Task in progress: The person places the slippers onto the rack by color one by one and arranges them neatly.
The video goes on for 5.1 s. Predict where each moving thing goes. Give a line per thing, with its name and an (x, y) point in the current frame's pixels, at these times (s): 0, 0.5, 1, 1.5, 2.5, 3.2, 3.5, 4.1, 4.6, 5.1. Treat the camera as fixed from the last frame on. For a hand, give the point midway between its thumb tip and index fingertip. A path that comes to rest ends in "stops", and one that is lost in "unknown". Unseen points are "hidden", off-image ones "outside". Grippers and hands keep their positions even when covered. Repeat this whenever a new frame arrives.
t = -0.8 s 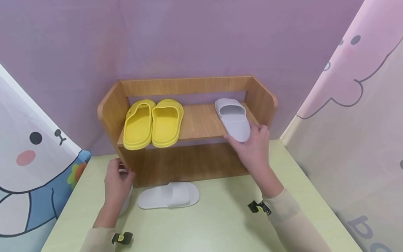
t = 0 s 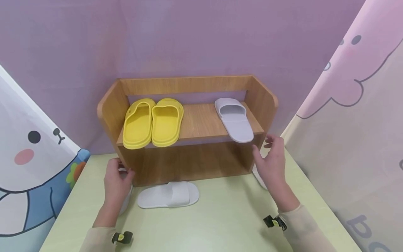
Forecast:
lavender slipper: (127, 200) (127, 200) (127, 200) (127, 200) (127, 200) (124, 185) (124, 184) (123, 176) (117, 169) (114, 164)
left hand: (125, 166) (125, 166) (125, 166) (125, 165) (112, 184) (118, 197) (117, 197) (115, 189) (109, 183) (106, 179)

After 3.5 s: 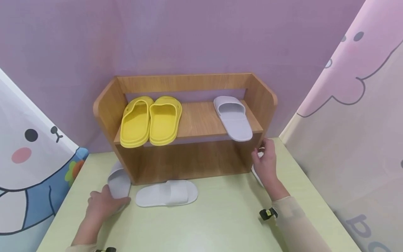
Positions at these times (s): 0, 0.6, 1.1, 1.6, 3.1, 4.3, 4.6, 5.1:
lavender slipper: (118, 184) (117, 176) (110, 169) (107, 165) (82, 145) (64, 132) hidden (140, 122)
left hand: (116, 195) (114, 187) (108, 181) (104, 178) (84, 161) (79, 155) (101, 150) (137, 141)

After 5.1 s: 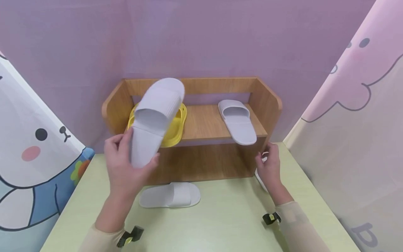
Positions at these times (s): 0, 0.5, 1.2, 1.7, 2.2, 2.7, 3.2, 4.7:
lavender slipper: (155, 122) (180, 124) (195, 119) (198, 119) (202, 119) (205, 121) (207, 122) (210, 123)
left hand: (143, 142) (168, 137) (189, 131) (194, 127) (199, 130) (203, 134) (207, 138) (211, 141)

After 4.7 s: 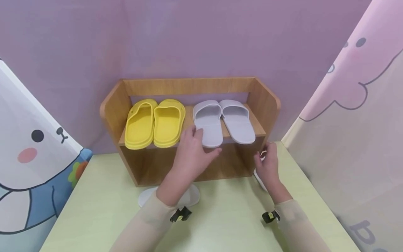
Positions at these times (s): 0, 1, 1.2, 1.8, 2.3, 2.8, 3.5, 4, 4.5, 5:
white slipper: (170, 196) (170, 196) (170, 196) (170, 196) (173, 195) (171, 195) (173, 195) (175, 196) (175, 192) (174, 184)
left hand: (210, 141) (187, 173) (180, 182) (161, 193) (158, 197) (158, 199) (158, 201) (160, 202) (159, 200) (160, 192)

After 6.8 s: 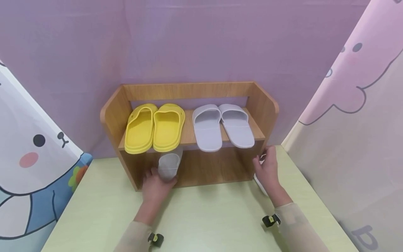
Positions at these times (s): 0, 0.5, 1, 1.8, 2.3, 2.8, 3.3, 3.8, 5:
left hand: (165, 175) (166, 175) (168, 178) (168, 179) (162, 178) (141, 184) (128, 177) stops
right hand: (259, 154) (259, 154) (259, 154) (259, 153) (259, 153) (259, 154) (259, 154) (259, 153) (267, 178)

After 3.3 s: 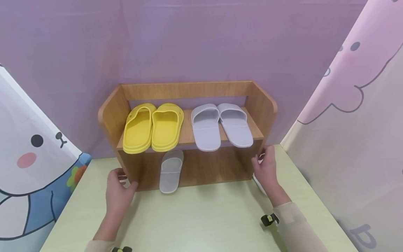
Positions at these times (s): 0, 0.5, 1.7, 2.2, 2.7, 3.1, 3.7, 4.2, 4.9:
white slipper: (258, 181) (258, 181) (258, 181) (261, 175) (260, 175) (263, 172) (266, 160) (270, 152) (281, 146)
right hand: (258, 153) (258, 153) (266, 177) (265, 179) (262, 182) (266, 180) (269, 171) (272, 165) (281, 162)

